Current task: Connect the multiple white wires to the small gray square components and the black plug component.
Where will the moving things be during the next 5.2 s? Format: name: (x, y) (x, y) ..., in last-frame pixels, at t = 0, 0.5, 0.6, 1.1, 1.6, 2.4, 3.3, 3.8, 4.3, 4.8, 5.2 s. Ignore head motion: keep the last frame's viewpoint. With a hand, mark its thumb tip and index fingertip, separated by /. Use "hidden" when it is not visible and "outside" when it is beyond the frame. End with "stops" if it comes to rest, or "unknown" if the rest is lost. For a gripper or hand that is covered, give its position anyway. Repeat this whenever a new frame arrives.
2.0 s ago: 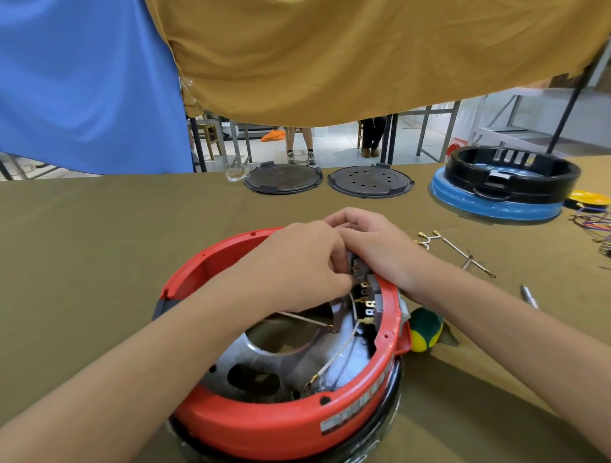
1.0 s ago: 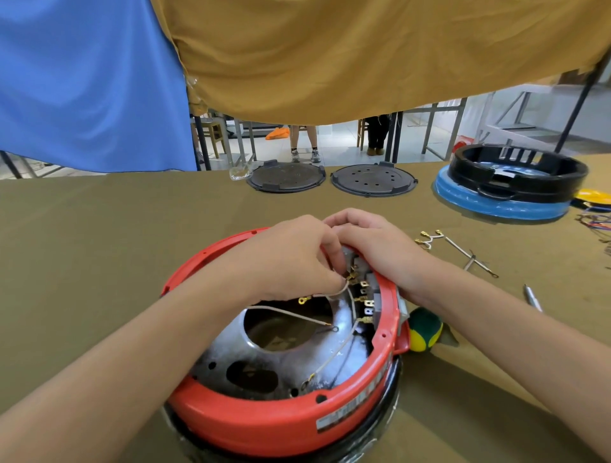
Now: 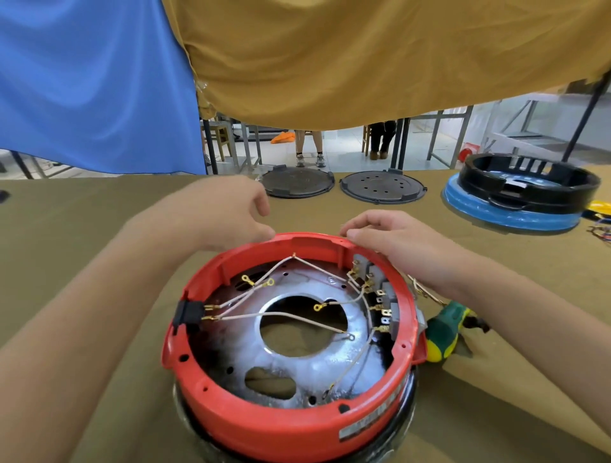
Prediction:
red round appliance housing: (294, 339) (289, 338) (286, 339) (277, 340) (275, 338) (282, 335) (298, 341) (304, 340) (317, 341) (321, 342) (322, 343)
short white wire with brass terminals: hidden hidden hidden hidden (415, 275) (420, 253) (335, 227) (334, 270) (319, 283) (305, 278) (313, 282)
left hand: (280, 233)/(272, 218) (248, 253)/(258, 244) (247, 253)/(256, 242) (245, 247)/(267, 244) (269, 237)/(289, 233) (283, 234)/(297, 237) (266, 239)/(272, 245) (293, 234)/(290, 243) stops
right hand: (345, 231)/(339, 237) (340, 236)/(341, 236) (339, 246)/(337, 242) (332, 245)/(327, 242) (381, 223)/(370, 224) (398, 225)/(409, 239) (338, 231)/(328, 237) (326, 246)/(317, 254) (305, 266)/(305, 264) (302, 277)/(294, 271) (311, 268)/(307, 264)

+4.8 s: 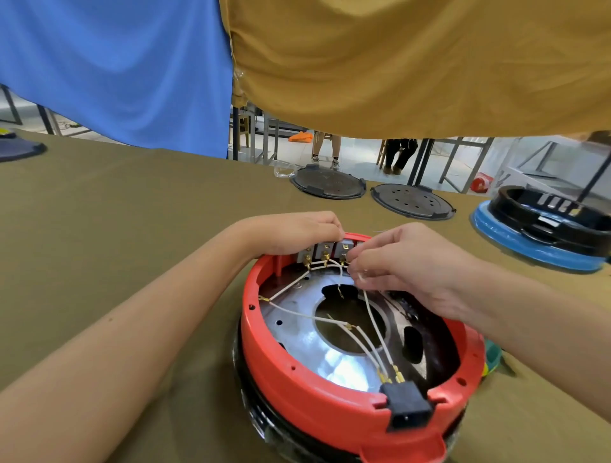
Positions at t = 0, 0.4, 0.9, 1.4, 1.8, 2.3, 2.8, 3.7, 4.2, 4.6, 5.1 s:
red round appliance housing: (359, 339) (361, 340) (367, 342) (366, 342) (369, 341) (362, 340) (340, 336) (344, 337) (350, 340) (355, 343) (360, 345)
short white wire with brass terminals: (361, 275) (364, 281) (356, 275) (352, 270) (347, 267) (355, 271) stops
white wire with brass ring terminal: (469, 303) (469, 303) (469, 303) (469, 303) (469, 303) (469, 303) (469, 303) (461, 270) (434, 257) (417, 281) (409, 285)
left hand: (346, 230)/(346, 241) (347, 230)/(346, 239) (347, 229)/(345, 239) (347, 231)/(338, 242) (347, 234)/(341, 244) (347, 233)/(340, 245) (347, 232)/(342, 245) (354, 231)/(349, 245) (350, 232)/(353, 242) (349, 232)/(351, 243) (361, 234)/(356, 246)
right hand: (354, 274)/(347, 267) (360, 267)/(359, 262) (351, 263)/(368, 246) (350, 268)/(368, 240) (354, 258)/(357, 256) (362, 260)/(377, 244) (471, 278)/(479, 284) (443, 261)/(449, 274) (396, 247)/(384, 240) (382, 266)/(369, 258) (367, 249)/(369, 261)

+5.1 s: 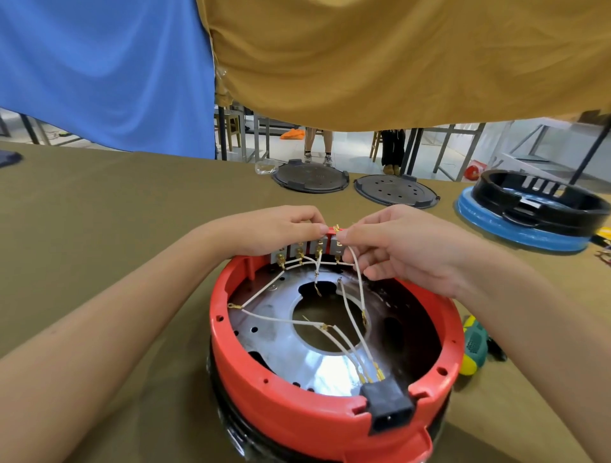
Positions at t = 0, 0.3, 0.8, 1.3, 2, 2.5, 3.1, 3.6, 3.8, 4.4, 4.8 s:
red round appliance housing: (334, 339) (336, 339) (337, 339) (338, 339) (343, 342) (355, 347) (357, 348) (357, 350) stops
white wire with brass ring terminal: (359, 274) (346, 265) (350, 281) (360, 283) (378, 306) (372, 301) (360, 300) (362, 303) (365, 303) stops
right hand: (333, 240)/(335, 253) (336, 238)/(331, 246) (337, 255)/(337, 258) (334, 257)/(330, 262) (355, 269)/(351, 278) (344, 271)/(346, 281) (344, 270)/(337, 286) (344, 272)/(335, 290) (344, 271)/(334, 288) (341, 270)/(329, 283) (345, 264)/(343, 280)

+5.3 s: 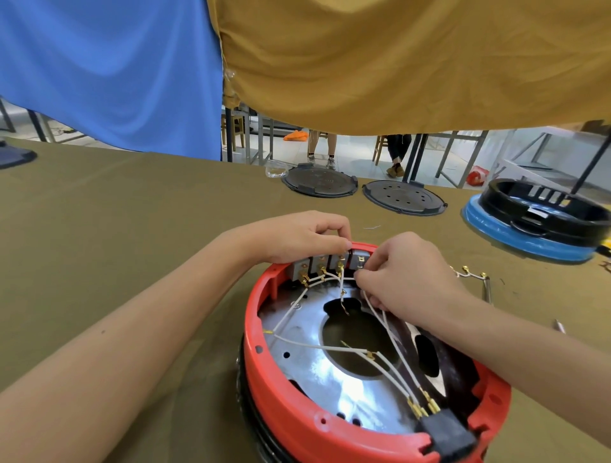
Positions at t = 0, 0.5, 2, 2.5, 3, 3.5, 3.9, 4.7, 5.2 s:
red round appliance housing: (373, 355) (377, 356) (377, 358) (378, 358) (374, 357) (360, 345) (359, 335) (363, 340) (372, 341)
white wire with brass ring terminal: (380, 317) (382, 315) (380, 313) (380, 314) (375, 307) (378, 249) (386, 321) (370, 269) (374, 256)
white wire with brass ring terminal: (385, 373) (385, 373) (385, 373) (385, 373) (385, 373) (385, 373) (378, 342) (366, 282) (346, 251)
left hand: (352, 244)/(344, 253) (354, 243)/(344, 254) (353, 244)/(347, 256) (353, 245)/(344, 256) (355, 244)/(351, 257) (327, 257)/(301, 234) (298, 251)/(304, 250) (302, 247)/(305, 246) (359, 233)/(357, 223)
right hand: (360, 273)/(361, 286) (356, 263)/(356, 282) (362, 279)/(358, 282) (360, 278)/(358, 282) (359, 258)/(354, 267) (362, 214)/(356, 227) (373, 359)/(364, 368) (355, 288)/(350, 297) (349, 228)/(334, 226)

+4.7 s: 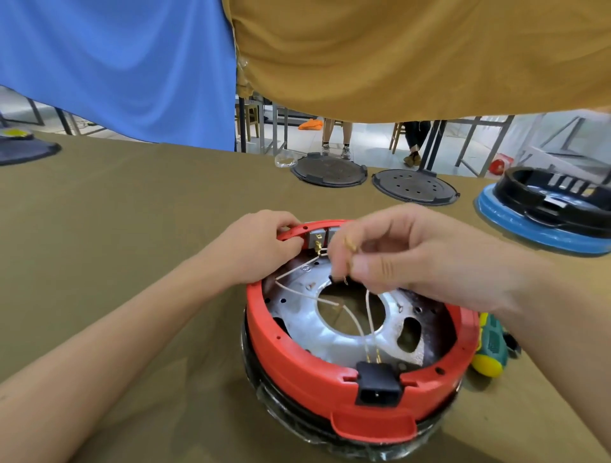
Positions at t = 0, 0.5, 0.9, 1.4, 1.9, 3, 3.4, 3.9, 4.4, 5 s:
red round appliance housing: (361, 327) (361, 326) (361, 326) (357, 328) (359, 337) (359, 337) (358, 339) (361, 337) (359, 336) (354, 337)
white wire with brass ring terminal: (357, 256) (371, 244) (390, 235) (352, 288) (320, 318) (317, 321) (313, 329) (317, 318) (318, 315) (309, 330)
white wire with brass ring terminal: (347, 267) (337, 238) (301, 196) (282, 204) (285, 207) stops
left hand: (303, 236)/(307, 235) (351, 221)/(352, 212) (299, 201)/(304, 219) (283, 241)/(278, 226) (295, 244)/(280, 225) stops
right hand: (343, 274)/(337, 282) (345, 217)/(331, 214) (360, 204)/(336, 220) (327, 315)/(321, 319) (301, 348)/(295, 359) (307, 347)/(303, 357) (302, 346)/(287, 349) (339, 298)/(324, 298) (341, 279)/(330, 282) (369, 312)/(360, 302)

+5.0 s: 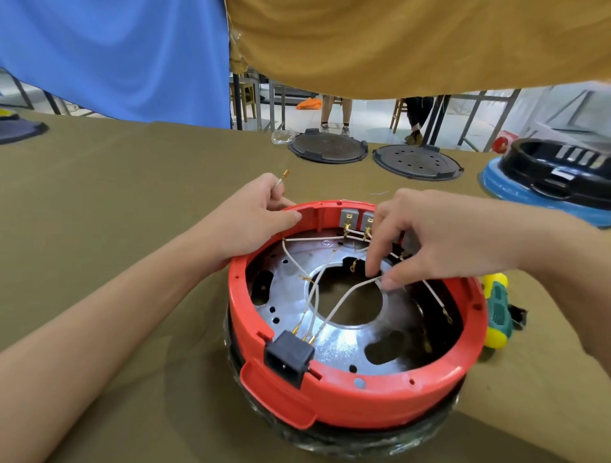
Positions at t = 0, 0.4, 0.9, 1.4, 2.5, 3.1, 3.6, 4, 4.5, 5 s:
red round appliance housing: (355, 311) (361, 311) (358, 313) (359, 313) (337, 317) (333, 316) (330, 317) (329, 317) (331, 317) (334, 318)
white wire with brass ring terminal: (281, 179) (278, 182) (278, 182) (280, 182) (362, 234) (370, 238) (385, 248) (388, 246) (391, 245) (362, 247)
left hand: (295, 216)/(277, 204) (295, 218)/(277, 204) (293, 218)/(276, 205) (291, 218)/(275, 203) (373, 229)/(382, 231) (380, 240)/(382, 237) (376, 242)/(377, 255) (381, 241)/(371, 258) (389, 239)/(382, 257) (379, 235)/(364, 251)
right hand: (371, 286)/(360, 276) (346, 309)/(337, 296) (310, 353)/(303, 352) (317, 331)/(313, 330) (369, 210)/(356, 208) (376, 194)/(358, 214) (374, 193)/(360, 216) (370, 196)/(358, 214) (369, 201)/(359, 215) (366, 207)/(355, 206)

